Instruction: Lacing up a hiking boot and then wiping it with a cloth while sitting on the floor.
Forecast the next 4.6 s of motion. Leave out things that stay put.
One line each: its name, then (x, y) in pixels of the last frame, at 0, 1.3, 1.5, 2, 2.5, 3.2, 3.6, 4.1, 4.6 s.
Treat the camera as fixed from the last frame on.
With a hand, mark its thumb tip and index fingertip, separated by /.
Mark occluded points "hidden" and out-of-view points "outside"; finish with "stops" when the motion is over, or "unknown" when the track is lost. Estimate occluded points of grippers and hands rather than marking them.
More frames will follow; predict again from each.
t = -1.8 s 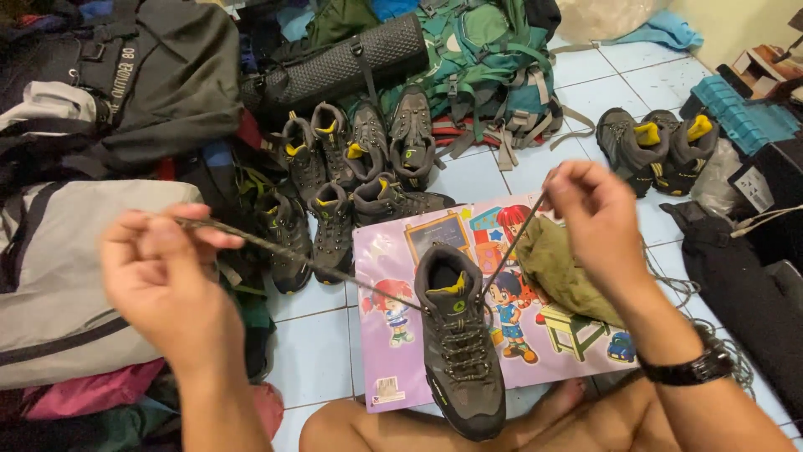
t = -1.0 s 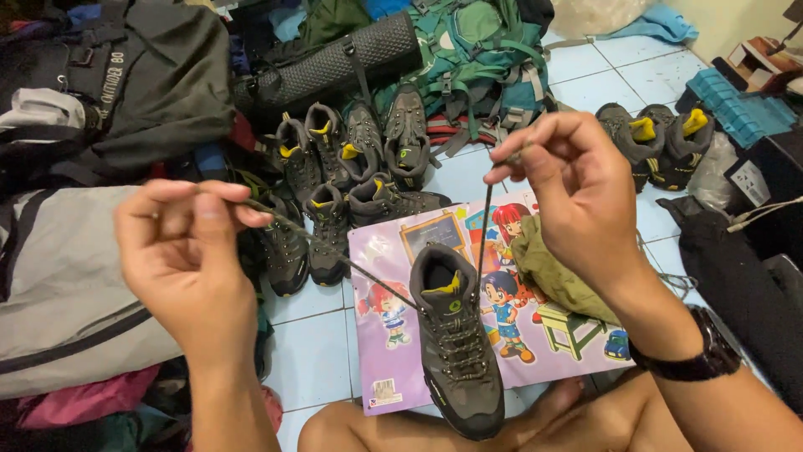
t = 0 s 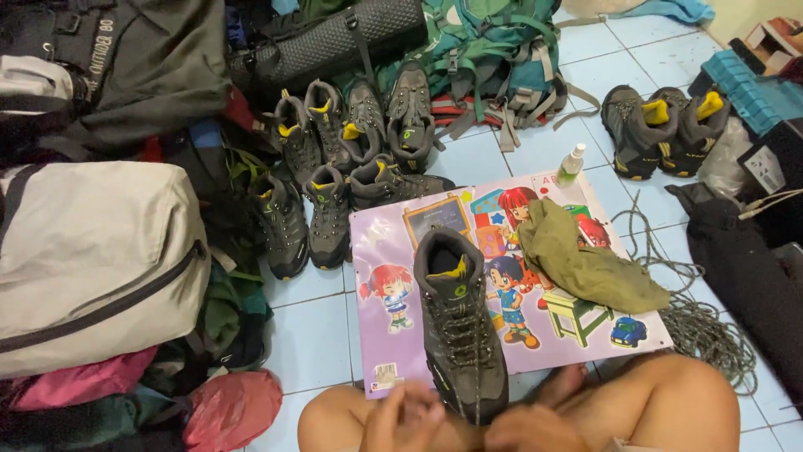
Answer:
left hand: (438, 393)/(435, 382) (469, 359)/(467, 360) (467, 359)/(468, 358) (481, 358)/(482, 360) (479, 352)/(479, 358) (466, 346)/(470, 344) (465, 347)/(466, 338) (467, 343)/(470, 346) (466, 344)/(469, 334)
right hand: (505, 429)/(497, 430) (475, 365)/(460, 341) (476, 368)/(467, 351) (474, 383)/(487, 371) (480, 374)/(480, 354) (487, 340)/(482, 331) (471, 332)/(469, 314) (464, 331)/(465, 307) (476, 333)/(478, 311)

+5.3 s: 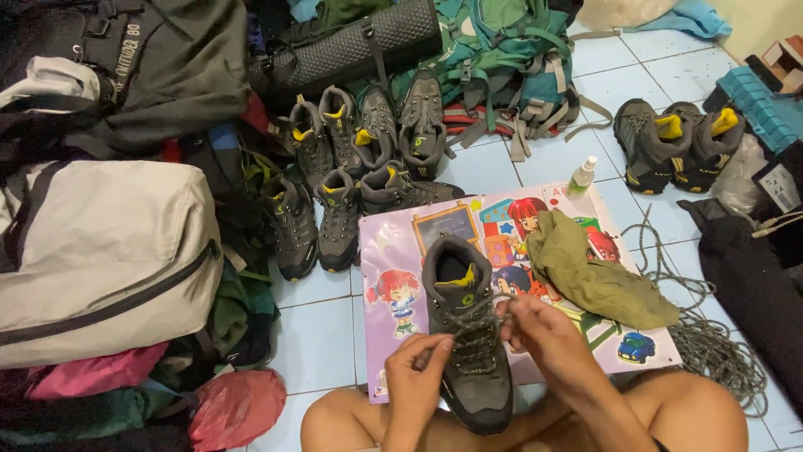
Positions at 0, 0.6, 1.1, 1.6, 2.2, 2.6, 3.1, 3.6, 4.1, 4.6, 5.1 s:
left hand: (449, 343)/(453, 339) (409, 321)/(412, 324) (422, 324)/(426, 319) (432, 322)/(431, 325) (433, 339)/(440, 355) (478, 355)/(490, 355) (489, 352)/(496, 352) (463, 342)/(473, 355) (470, 334)/(472, 329) (478, 340)/(483, 331) (474, 328)/(472, 330)
right hand: (517, 307)/(503, 318) (627, 280)/(610, 287) (571, 313)/(574, 318) (509, 309)/(505, 303) (538, 327)/(528, 331) (494, 372)/(490, 357) (491, 379)/(483, 360) (509, 354)/(498, 360) (493, 330)/(477, 310) (485, 326)/(480, 329) (482, 332)/(476, 322)

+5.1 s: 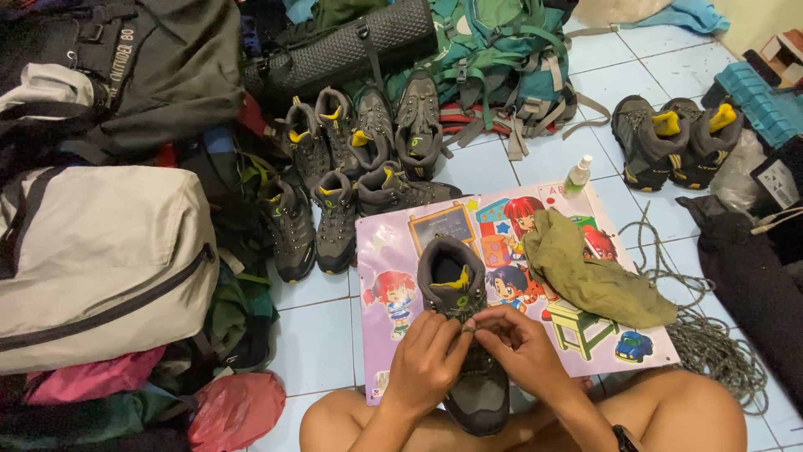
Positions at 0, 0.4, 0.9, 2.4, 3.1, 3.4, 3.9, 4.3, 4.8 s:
grey hiking boot with yellow tongue: (464, 335) (465, 336) (464, 336) (465, 336) (465, 332) (465, 332) (459, 339) (425, 347) (430, 355)
olive green cloth: (590, 275) (590, 275) (590, 275) (590, 275) (590, 275) (590, 275) (571, 314) (483, 339) (503, 373)
left hand: (467, 328)/(465, 330) (469, 328)/(467, 328) (456, 328)/(457, 335) (461, 332)/(456, 328) (412, 311)/(411, 311) (400, 311)/(410, 280) (410, 288)/(405, 293) (387, 371)/(377, 352) (412, 371)/(386, 360)
right hand: (477, 331)/(471, 322) (479, 325)/(477, 324) (475, 326)/(471, 322) (482, 334)/(474, 335) (520, 302)/(519, 307) (545, 304)/(551, 278) (589, 328)/(588, 316) (461, 391)/(469, 367) (546, 386)/(520, 349)

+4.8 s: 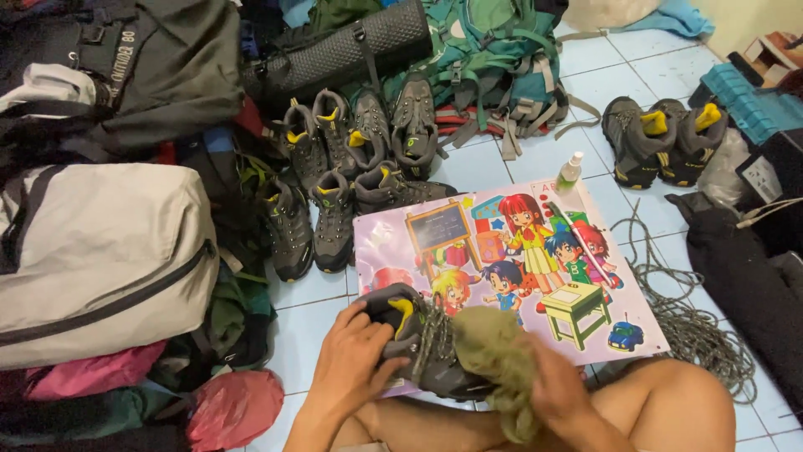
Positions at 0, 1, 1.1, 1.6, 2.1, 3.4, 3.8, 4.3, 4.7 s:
olive green cloth: (498, 360) (501, 309) (513, 317) (479, 332) (492, 333) (541, 327) (534, 368) (507, 350) (509, 344)
left hand: (409, 358)/(384, 348) (428, 336)/(396, 347) (423, 334)/(392, 345) (416, 321)/(386, 336) (415, 322)/(386, 337) (408, 316)/(381, 333) (411, 319)/(383, 337) (410, 317)/(384, 332) (409, 318)/(388, 327)
right hand: (540, 373)/(514, 337) (518, 349)/(480, 319) (541, 338)/(515, 312) (474, 391)/(442, 377) (478, 366)/(468, 347) (535, 389)/(509, 354) (540, 365)/(549, 339) (519, 380)/(491, 363) (529, 375)/(504, 341)

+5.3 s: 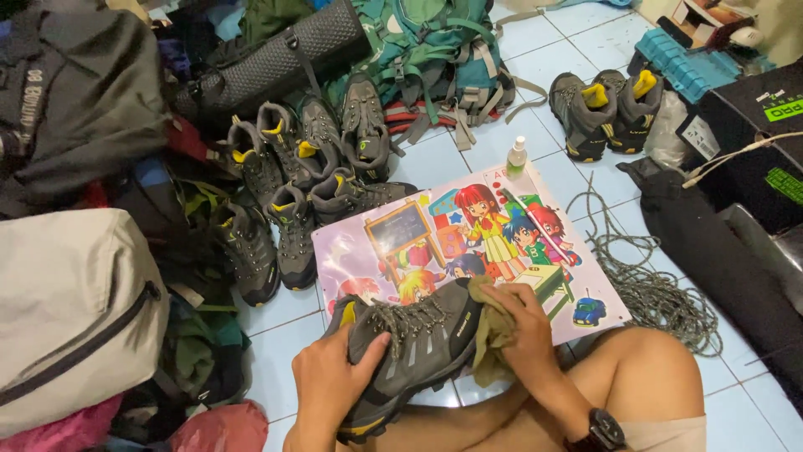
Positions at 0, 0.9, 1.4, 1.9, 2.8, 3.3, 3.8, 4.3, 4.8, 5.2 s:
grey hiking boot with yellow tongue: (405, 349) (413, 350) (403, 365) (392, 380) (432, 393) (446, 364) (438, 352) (409, 314) (414, 295) (437, 311)
olive green cloth: (494, 329) (490, 332) (485, 371) (496, 390) (396, 332) (421, 297) (464, 277) (455, 273) (414, 357) (499, 260)
left hand: (385, 337)/(356, 353) (375, 376)/(389, 378) (372, 415)/(359, 394) (359, 416)/(346, 402) (444, 417)/(420, 406) (459, 395)/(439, 400) (446, 396)/(434, 406) (414, 384)/(416, 387) (440, 365)/(423, 341) (443, 353)/(430, 350)
right hand: (497, 320)/(490, 287) (483, 324)/(480, 291) (499, 394)/(472, 376) (504, 385)/(478, 372) (413, 327)/(388, 315) (427, 290)/(405, 289) (461, 264)/(451, 248) (469, 270)/(449, 257) (440, 372)/(411, 347) (486, 239)/(454, 219)

